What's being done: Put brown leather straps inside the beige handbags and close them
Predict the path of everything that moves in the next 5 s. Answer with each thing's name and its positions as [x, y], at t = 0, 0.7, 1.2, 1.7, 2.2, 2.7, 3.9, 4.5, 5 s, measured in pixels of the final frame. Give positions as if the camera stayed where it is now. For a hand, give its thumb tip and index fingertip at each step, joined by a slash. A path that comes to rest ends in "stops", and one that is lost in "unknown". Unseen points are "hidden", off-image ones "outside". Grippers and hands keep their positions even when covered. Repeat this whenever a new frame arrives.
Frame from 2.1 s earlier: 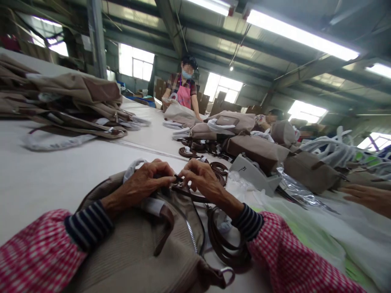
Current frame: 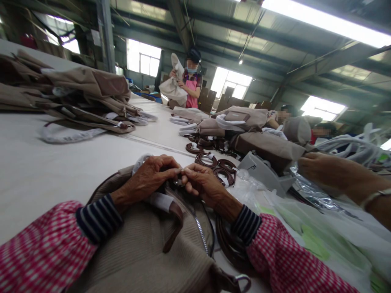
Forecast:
beige handbag: [153, 238] [153, 238] [146, 238] [151, 229] stops
coiled brown leather strap: [235, 239] [233, 238] [242, 234] [243, 234] [236, 210] [238, 206] [225, 170] [222, 165] [226, 170]
left hand: [181, 171]/[180, 176] [181, 172]/[179, 177] [184, 177]/[185, 176] [237, 201]/[224, 200] [229, 190]/[220, 196] [235, 184]/[224, 196] [210, 160]/[208, 169] [213, 157]/[210, 169] [220, 160]/[212, 171]
right hand: [185, 169]/[185, 175] [181, 171]/[184, 179] [218, 172]/[214, 175] [237, 207]/[228, 195] [226, 189]/[223, 183] [231, 189]/[224, 176] [229, 191]/[226, 186] [234, 195]/[226, 177] [222, 182]/[223, 176]

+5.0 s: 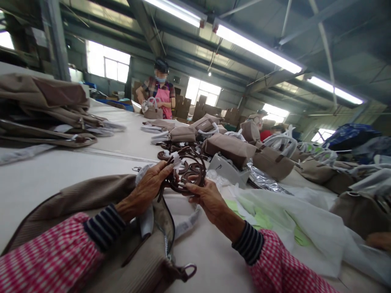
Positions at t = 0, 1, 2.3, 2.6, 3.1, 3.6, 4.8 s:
coiled brown leather strap: [185, 173] [182, 183] [177, 184] [176, 182] [173, 187] [174, 184] [175, 188]
left hand: [179, 165]/[176, 175] [180, 168]/[175, 179] [179, 175]/[175, 177] [178, 177]/[174, 177] [173, 164]/[172, 173] [174, 168]/[172, 173] [179, 172]/[176, 177]
right hand: [184, 184]/[188, 179] [188, 175]/[190, 172] [189, 171]/[185, 178] [184, 173]/[179, 181] [175, 180]/[173, 189] [174, 171]/[173, 178] [181, 177]/[184, 176]

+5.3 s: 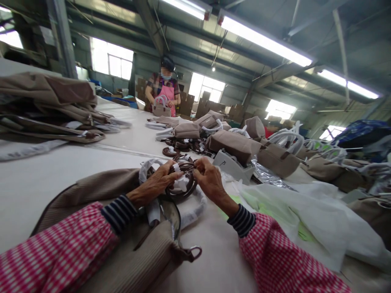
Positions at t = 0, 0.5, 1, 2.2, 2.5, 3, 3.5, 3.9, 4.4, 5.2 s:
coiled brown leather strap: [181, 179] [185, 187] [181, 185] [182, 188] [183, 188] [182, 189] [184, 190] [185, 189] [187, 190] [189, 189]
right hand: [197, 172]/[195, 168] [187, 170]/[185, 172] [186, 189]/[179, 187] [189, 192]/[187, 199] [185, 193]/[181, 200] [182, 196]/[177, 206] [191, 153]/[196, 159] [186, 151]/[191, 156] [185, 155]/[191, 159] [188, 149]/[191, 153]

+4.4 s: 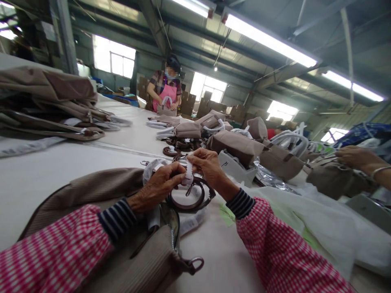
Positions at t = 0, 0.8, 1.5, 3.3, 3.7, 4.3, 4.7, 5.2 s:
coiled brown leather strap: [188, 192] [189, 191] [185, 182] [193, 188] [204, 185] [188, 171] [180, 171] [183, 175]
left hand: [188, 176]/[185, 179] [190, 176]/[181, 187] [181, 162]/[180, 171] [186, 169]/[179, 181] unknown
right hand: [186, 156]/[192, 160] [189, 149]/[192, 153] [190, 168]/[192, 174] [181, 173]/[189, 178] [201, 167]/[206, 178] [188, 153]/[193, 164] [193, 162]/[187, 162] [199, 177]/[190, 179]

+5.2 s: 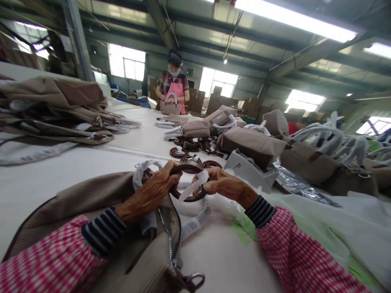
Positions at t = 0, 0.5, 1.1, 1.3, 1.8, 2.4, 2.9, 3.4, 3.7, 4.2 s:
coiled brown leather strap: [188, 182] [191, 183] [200, 185] [201, 176] [200, 179] [191, 186] [185, 189] [189, 185] [187, 185] [185, 185]
left hand: [181, 173]/[179, 177] [185, 174]/[185, 182] [194, 193]/[195, 196] [200, 190]/[197, 192] [208, 192]/[205, 193] [192, 195]/[192, 193] [189, 198]/[195, 188] [191, 199]/[195, 188] [192, 202]/[188, 206] [186, 200]/[186, 203]
right hand: [207, 187]/[196, 187] [204, 183]/[200, 189] [210, 193]/[207, 191] [216, 181]/[215, 175] [214, 186]/[215, 174] [203, 203]/[203, 192] [202, 200]/[206, 195] [200, 195]/[206, 202] [201, 194]/[204, 201] [201, 202]/[202, 194]

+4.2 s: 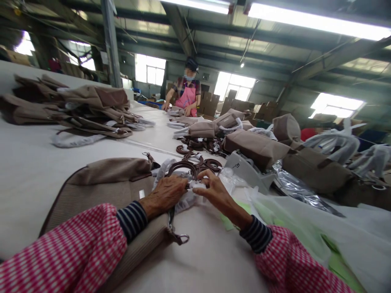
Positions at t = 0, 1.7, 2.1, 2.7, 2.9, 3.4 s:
beige handbag: [115, 208] [115, 208] [115, 208] [114, 217] [116, 215] [92, 220]
coiled brown leather strap: [182, 174] [187, 166] [187, 166] [192, 161] [192, 162] [179, 171]
left hand: [182, 188]/[183, 190] [187, 179]/[187, 177] [180, 174]/[184, 177] [153, 186]/[165, 192] [158, 197]/[167, 203] [124, 182]/[138, 189]

